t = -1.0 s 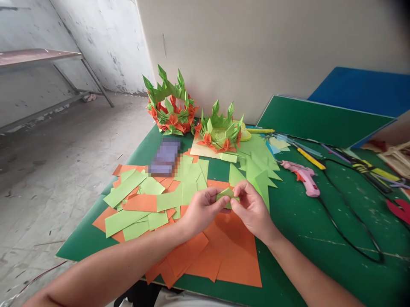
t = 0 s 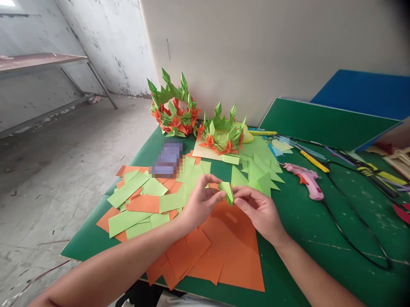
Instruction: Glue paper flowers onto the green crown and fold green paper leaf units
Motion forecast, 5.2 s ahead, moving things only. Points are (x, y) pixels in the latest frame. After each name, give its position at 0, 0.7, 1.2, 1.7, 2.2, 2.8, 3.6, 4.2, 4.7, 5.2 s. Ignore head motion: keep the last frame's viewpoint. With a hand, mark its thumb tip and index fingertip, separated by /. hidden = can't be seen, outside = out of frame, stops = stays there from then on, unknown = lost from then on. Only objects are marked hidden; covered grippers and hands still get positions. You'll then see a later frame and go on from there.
small folded green paper leaf unit: (227, 192) (227, 194) (228, 194) (230, 197) (230, 196) (228, 198) (228, 198) (225, 206) (227, 197) (228, 194)
left hand: (227, 192)/(218, 185) (226, 194)/(216, 196) (235, 200)/(229, 194) (235, 201)/(228, 195) (234, 202)/(227, 195) (234, 204)/(225, 196) (231, 196)/(222, 196) (230, 192)/(222, 198) (230, 194)/(222, 196) (230, 194)/(230, 191)
right hand: (236, 199)/(235, 202) (234, 204)/(234, 204) (233, 206)/(234, 201) (234, 208)/(236, 198) (235, 207)/(235, 199) (239, 202)/(234, 202) (236, 200)/(233, 195) (231, 203)/(237, 208) (233, 197)/(237, 202) (236, 197)/(232, 197)

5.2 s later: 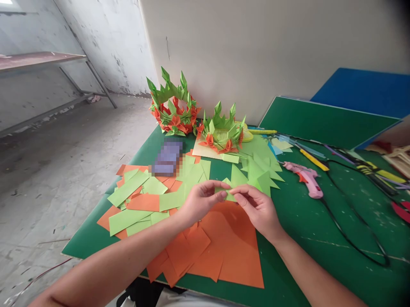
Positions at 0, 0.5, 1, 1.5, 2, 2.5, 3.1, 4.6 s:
left hand: (229, 192)/(229, 189) (226, 189)/(226, 185) (226, 190)/(226, 187) (227, 196)/(230, 190) (229, 198)/(233, 193) (225, 195)/(230, 193) (231, 201)/(233, 193) (232, 201)/(223, 186)
right hand: (235, 195)/(231, 195) (230, 206)/(225, 193) (231, 203)/(227, 197) (233, 194)/(234, 199) (231, 194)/(233, 201) (228, 198)/(230, 201) (229, 198)/(234, 203) (233, 193)/(234, 183)

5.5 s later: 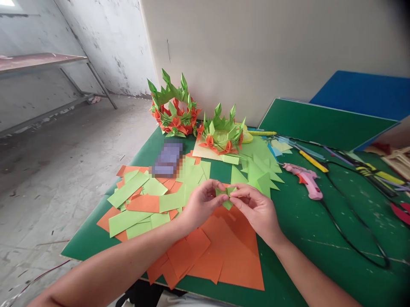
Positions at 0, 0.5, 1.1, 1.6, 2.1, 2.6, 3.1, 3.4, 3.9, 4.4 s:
small folded green paper leaf unit: (227, 197) (226, 200) (227, 197) (223, 197) (222, 198) (225, 201) (221, 202) (222, 205) (224, 200) (225, 202)
left hand: (230, 195)/(222, 192) (232, 196)/(226, 193) (229, 198)/(219, 187) (228, 200)/(216, 188) (228, 202)/(216, 189) (232, 201)/(217, 185) (226, 206)/(220, 190) (226, 207)/(219, 193) (230, 197)/(217, 185) (233, 203)/(219, 186)
right hand: (233, 199)/(232, 199) (234, 201)/(232, 203) (233, 198)/(240, 193) (233, 199)/(232, 199) (232, 200)/(230, 201) (236, 203)/(227, 202) (232, 204)/(228, 205) (232, 203)/(228, 208) (237, 204)/(227, 198) (239, 206)/(227, 200)

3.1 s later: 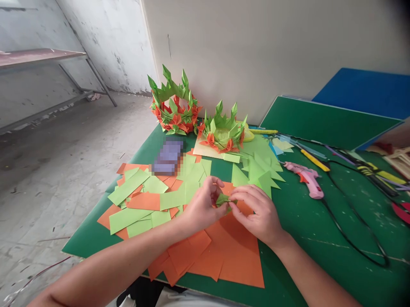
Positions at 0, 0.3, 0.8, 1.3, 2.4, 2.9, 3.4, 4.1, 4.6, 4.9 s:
small folded green paper leaf unit: (223, 200) (224, 203) (226, 199) (227, 200) (232, 195) (231, 196) (232, 190) (229, 188) (231, 190) (232, 191)
left hand: (228, 204)/(222, 189) (228, 205)/(221, 191) (233, 196)/(218, 183) (235, 201)/(221, 184) (233, 197)/(219, 185) (230, 197)/(220, 188) (236, 193)/(233, 203) (233, 190)/(232, 197) (236, 195)/(237, 201) (237, 199)/(236, 202)
right hand: (234, 203)/(230, 203) (234, 202)/(230, 206) (239, 203)/(229, 197) (241, 204)/(229, 198) (238, 196)/(237, 198) (235, 200)/(236, 203) (240, 199)/(235, 200) (237, 195)/(236, 197) (237, 195)/(241, 203) (237, 195)/(242, 204)

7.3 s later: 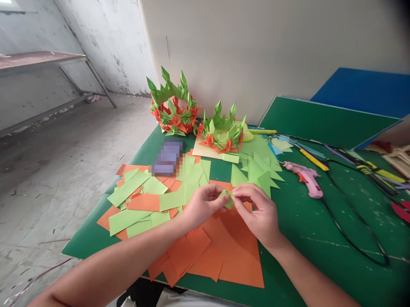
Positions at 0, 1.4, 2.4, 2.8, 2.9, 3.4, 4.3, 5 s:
small folded green paper leaf unit: (227, 200) (226, 200) (227, 207) (231, 207) (232, 207) (236, 206) (238, 210) (238, 208)
left hand: (231, 195)/(225, 198) (231, 199)/(223, 203) (236, 202)/(227, 205) (236, 204)/(232, 205) (236, 202)/(232, 204) (236, 202)/(230, 197) (237, 207)/(235, 206) (234, 209)/(230, 209)
right hand: (236, 199)/(233, 198) (232, 196)/(235, 204) (236, 204)/(229, 203) (243, 209)/(231, 205) (245, 206)/(233, 202) (238, 201)/(235, 199) (240, 205)/(244, 208) (242, 208)/(245, 209)

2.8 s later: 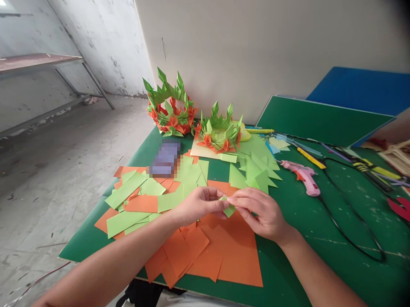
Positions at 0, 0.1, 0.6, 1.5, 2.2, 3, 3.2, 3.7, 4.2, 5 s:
small folded green paper leaf unit: (227, 206) (228, 206) (232, 205) (234, 209) (234, 208) (228, 202) (228, 201) (227, 198) (225, 193) (227, 193)
left hand: (231, 204)/(228, 204) (231, 202)/(228, 204) (232, 202)/(226, 197) (232, 207)/(231, 206) (230, 209)/(226, 209) (232, 201)/(225, 198) (233, 200)/(226, 197) (230, 197)/(223, 194) (225, 191)/(221, 190) (219, 194)/(229, 192)
right hand: (239, 208)/(227, 205) (241, 206)/(229, 202) (234, 201)/(231, 199) (236, 204)/(240, 208) (238, 208)/(240, 209) (230, 200)/(234, 201) (229, 200)/(232, 199) (230, 197)/(230, 195) (235, 189)/(232, 192) (231, 195)/(232, 199)

